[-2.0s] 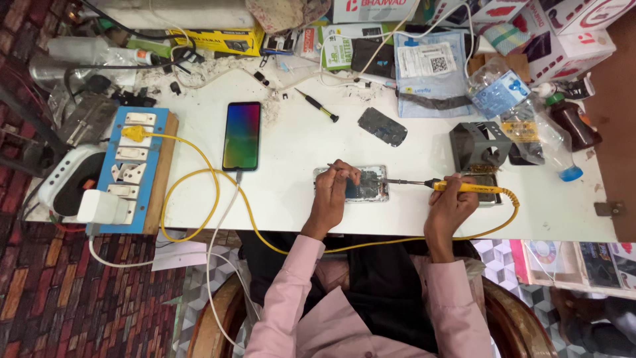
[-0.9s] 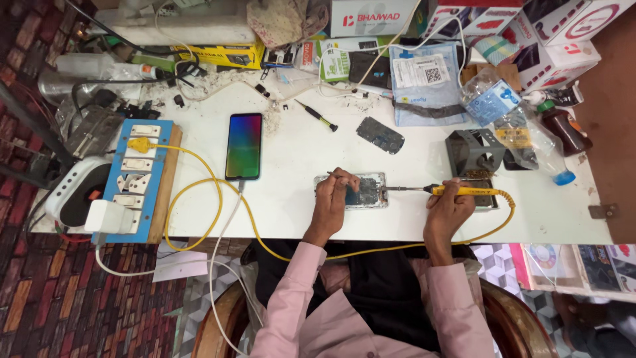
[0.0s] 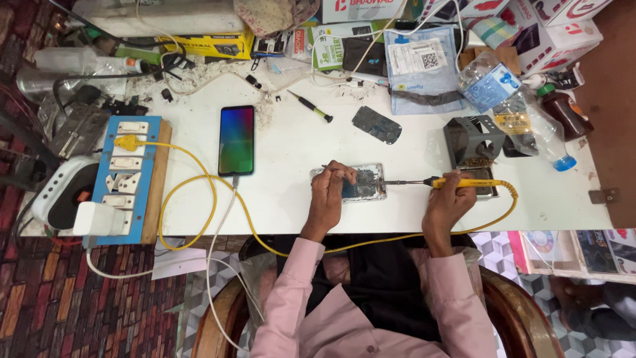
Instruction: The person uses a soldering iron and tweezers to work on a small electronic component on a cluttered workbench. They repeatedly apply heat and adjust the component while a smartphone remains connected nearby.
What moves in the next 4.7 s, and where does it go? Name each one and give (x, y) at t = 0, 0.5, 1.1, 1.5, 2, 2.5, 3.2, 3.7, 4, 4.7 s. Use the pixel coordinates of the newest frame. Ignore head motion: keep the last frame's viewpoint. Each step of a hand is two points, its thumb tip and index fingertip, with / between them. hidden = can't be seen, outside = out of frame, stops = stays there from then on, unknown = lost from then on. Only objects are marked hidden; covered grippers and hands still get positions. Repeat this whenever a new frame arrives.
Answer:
left hand: (340, 167)/(347, 181) (337, 165)/(348, 177) (339, 162)/(350, 171) (342, 160)/(351, 171) (339, 160)/(354, 165) (348, 167)/(356, 178) (346, 169)/(354, 181) (346, 170)/(352, 181) stops

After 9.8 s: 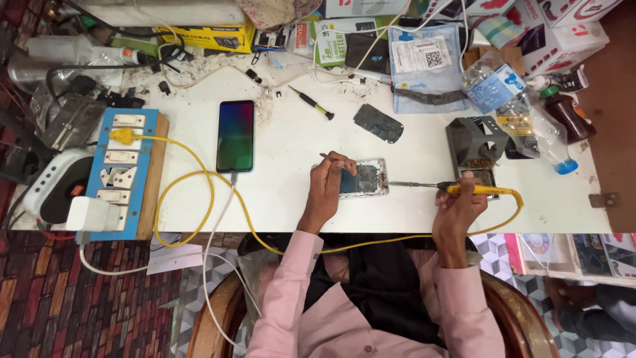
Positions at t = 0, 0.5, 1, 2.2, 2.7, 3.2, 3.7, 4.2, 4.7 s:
right hand: (468, 174)/(461, 186) (457, 173)/(452, 180) (450, 176)/(445, 184) (452, 175)/(449, 183) stops

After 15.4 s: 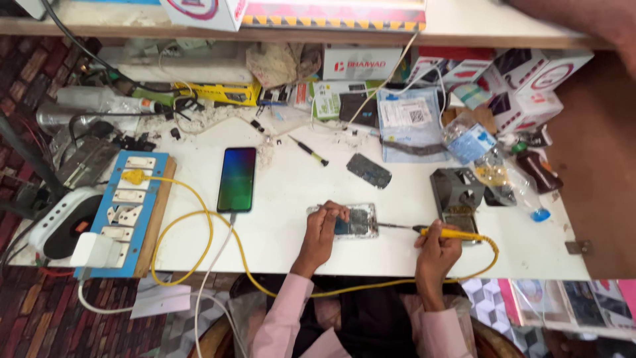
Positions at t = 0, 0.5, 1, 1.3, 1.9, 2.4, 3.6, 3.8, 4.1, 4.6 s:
yellow soldering iron: (434, 232) (431, 234) (429, 235) (430, 235) (431, 236) (433, 238) (425, 242) (420, 242) stops
metal tweezers: (332, 210) (328, 213) (328, 215) (327, 215) (325, 212) (312, 207) (311, 187) (312, 189) (316, 193) (320, 196)
left hand: (336, 210)/(342, 222) (333, 210)/(339, 222) (333, 211)/(339, 224) (334, 211)/(339, 224) (316, 202)/(330, 212) (327, 209)/(320, 210) (319, 185)/(324, 189) (319, 186)/(323, 190) (321, 191)/(325, 199) (324, 197)/(327, 202)
right hand: (436, 222)/(431, 230) (433, 222)/(430, 230) (433, 224)/(430, 232) (433, 223)/(429, 231) (436, 226)/(433, 233) (440, 226)/(436, 234) (431, 229)/(430, 239) (425, 230)/(423, 239) stops

